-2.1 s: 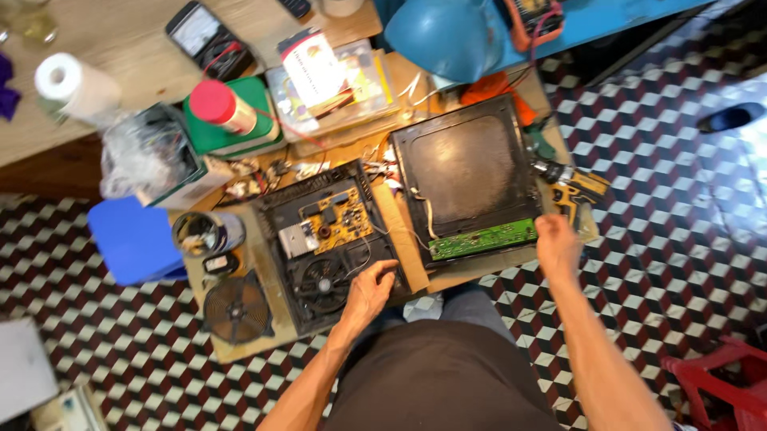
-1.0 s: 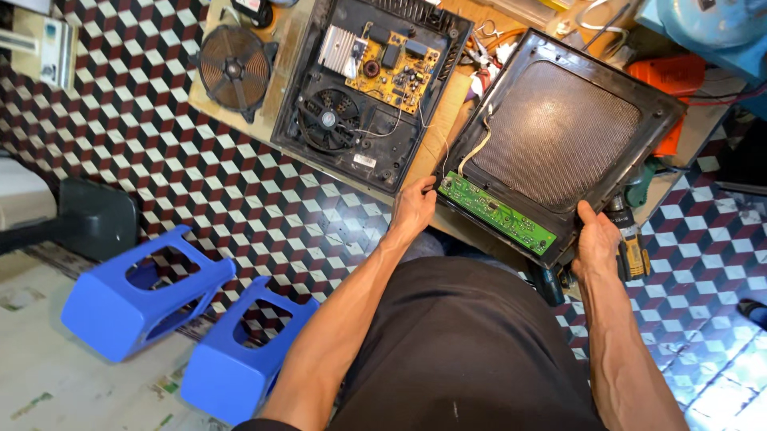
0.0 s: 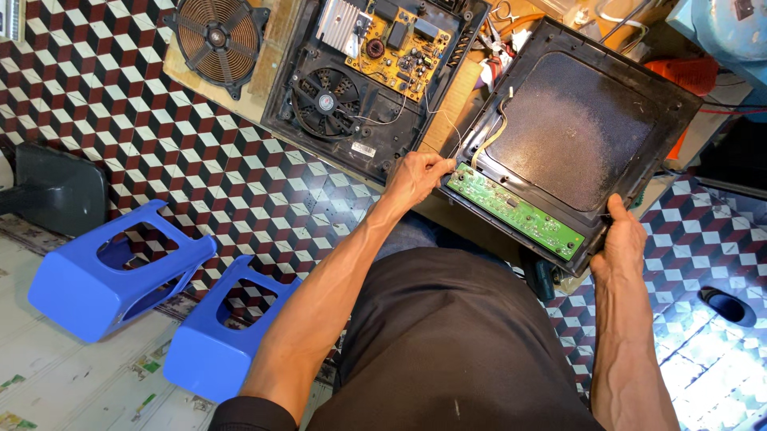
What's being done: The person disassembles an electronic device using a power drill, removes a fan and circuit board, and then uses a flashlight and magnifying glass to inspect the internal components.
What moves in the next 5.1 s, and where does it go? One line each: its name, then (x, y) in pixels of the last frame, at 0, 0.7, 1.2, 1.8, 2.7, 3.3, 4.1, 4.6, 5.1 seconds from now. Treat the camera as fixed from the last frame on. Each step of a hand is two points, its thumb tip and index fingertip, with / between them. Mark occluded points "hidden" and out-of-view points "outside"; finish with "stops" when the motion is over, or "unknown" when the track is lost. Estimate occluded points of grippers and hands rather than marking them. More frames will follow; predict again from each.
black cooktop cover with green circuit strip: (570, 144) (571, 141) (573, 142) (572, 143) (570, 145) (564, 148) (559, 153) (552, 153) (557, 142)
left hand: (452, 161)/(446, 171) (451, 170)/(451, 164) (453, 168)/(451, 167) (453, 169)/(450, 169) (454, 201)/(457, 191) (457, 220)/(464, 204) (454, 211)/(460, 196) (426, 186)/(420, 183) (418, 129)/(409, 105)
right hand: (617, 196)/(603, 196) (618, 196)/(603, 198) (619, 198)/(604, 200) (617, 198)/(603, 201) (614, 200)/(599, 202) (612, 201)/(596, 204) (599, 201)/(585, 203) (586, 206)/(573, 210) (591, 222)/(605, 227)

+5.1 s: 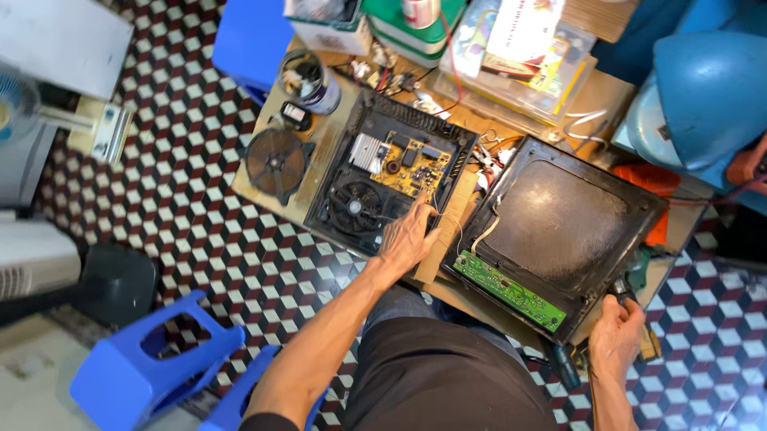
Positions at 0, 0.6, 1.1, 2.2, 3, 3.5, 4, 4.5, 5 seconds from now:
left hand: (439, 231)/(429, 213) (434, 197)/(427, 172) (435, 177)/(430, 165) (366, 185)/(356, 137) (394, 203)/(391, 182) (404, 200)/(399, 194) (393, 197)/(388, 191) (410, 183)/(423, 173) (410, 182)/(425, 170)
right hand: (609, 299)/(625, 303) (534, 331)/(541, 339) (508, 318)/(516, 329) (478, 312)/(493, 320) (467, 293)/(483, 298) (435, 238)/(447, 236) (428, 183)/(441, 179) (413, 198)/(420, 183) (408, 198)/(422, 179)

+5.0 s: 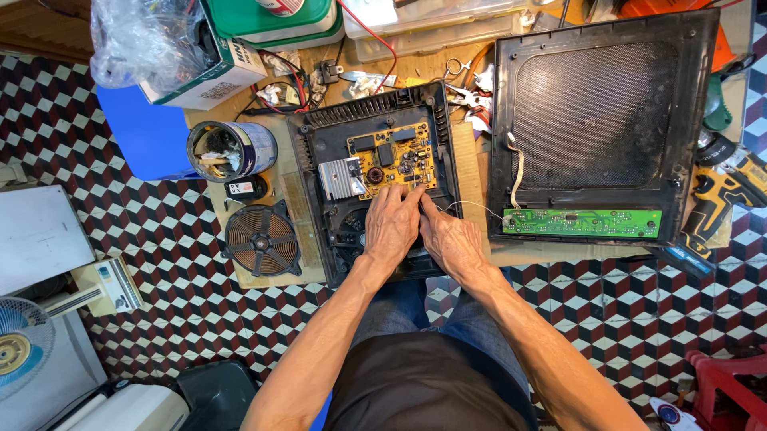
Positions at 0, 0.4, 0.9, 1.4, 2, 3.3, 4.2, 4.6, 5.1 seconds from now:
small black and gold flashlight: (246, 188) (246, 188) (246, 188) (246, 188) (246, 188) (246, 188) (229, 168) (265, 204) (449, 217)
left hand: (416, 206)/(422, 184) (425, 197)/(418, 185) (448, 178)/(439, 171) (462, 189)/(455, 177) (493, 193)/(486, 196) (286, 208)/(328, 235) (237, 171)/(194, 167) (258, 213)/(231, 208) (439, 269)/(415, 237)
right hand: (424, 222)/(424, 192) (445, 220)/(443, 202) (686, 175)/(732, 137) outside (683, 129)/(688, 114) (450, 221)/(437, 222) (509, 263)/(518, 248) (431, 258)/(432, 245) (437, 244)/(445, 215)

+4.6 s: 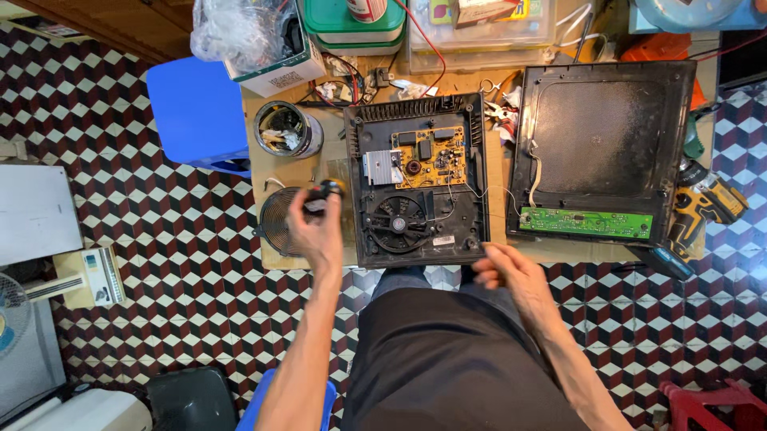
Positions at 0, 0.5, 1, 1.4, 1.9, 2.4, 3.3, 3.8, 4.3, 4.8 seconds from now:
small black and gold flashlight: (321, 199) (494, 217) (510, 224) (504, 224) (488, 211) (487, 214) (453, 232) (446, 240) stops
left hand: (334, 199)/(305, 194) (511, 255)/(490, 225) (506, 279)/(501, 252) (436, 216)/(434, 198) (439, 192)/(443, 173) (443, 191)/(441, 172) (441, 182)/(440, 168) (439, 181)/(439, 170) (442, 182)/(440, 169) (435, 184)/(437, 171)
right hand: (496, 249)/(489, 241) (511, 233)/(509, 212) (513, 228)/(527, 210) (486, 212)/(521, 199) (477, 179)/(510, 157) (479, 181)/(511, 156) (451, 202)/(476, 170) (445, 212)/(468, 180) stops

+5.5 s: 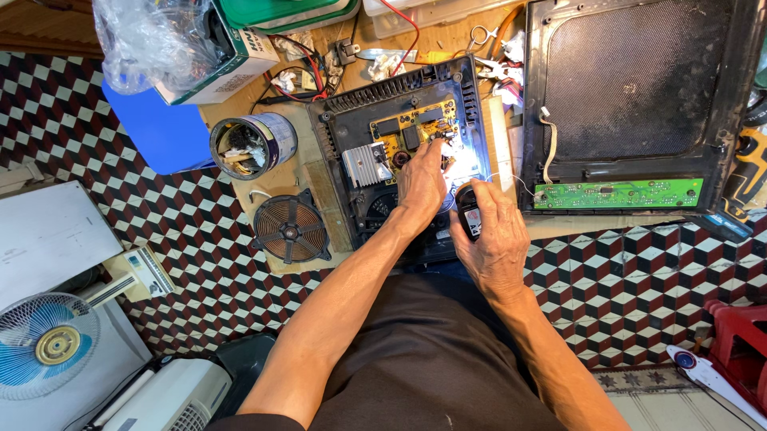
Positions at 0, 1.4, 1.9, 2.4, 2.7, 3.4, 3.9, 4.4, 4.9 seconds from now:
small black and gold flashlight: (470, 213) (499, 204) (493, 202) (487, 200) stops
left hand: (441, 163)/(441, 150) (453, 150)/(458, 144) (459, 130)/(455, 133) (463, 133)/(456, 133) stops
right hand: (455, 216)/(477, 180) (481, 203)/(515, 170) (476, 201)/(510, 170) (470, 200)/(505, 168) (469, 199)/(504, 167) (470, 198)/(504, 167) (470, 196)/(504, 164) stops

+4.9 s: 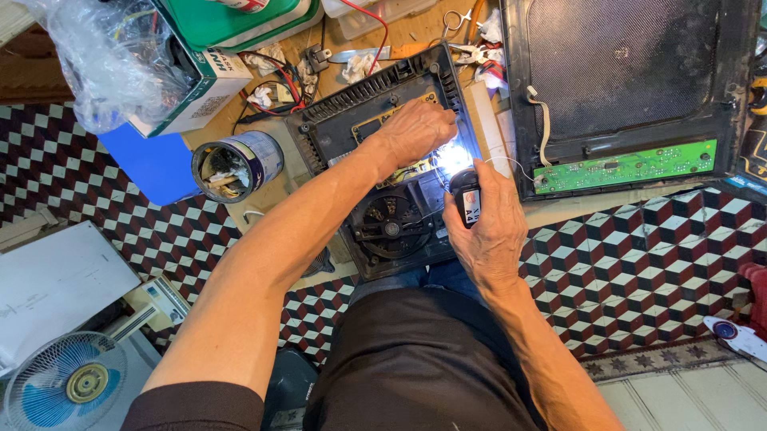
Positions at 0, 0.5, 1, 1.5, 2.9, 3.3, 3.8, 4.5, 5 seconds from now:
small black and gold flashlight: (467, 198) (468, 197) (467, 199) (523, 187) outside outside outside outside outside
left hand: (442, 135)/(438, 136) (440, 133)/(438, 134) (436, 133)/(437, 133) (448, 124)/(454, 112) unknown
right hand: (449, 197)/(480, 159) (449, 196)/(482, 157) (449, 200)/(479, 160) (500, 188)/(538, 158) outside outside outside outside outside

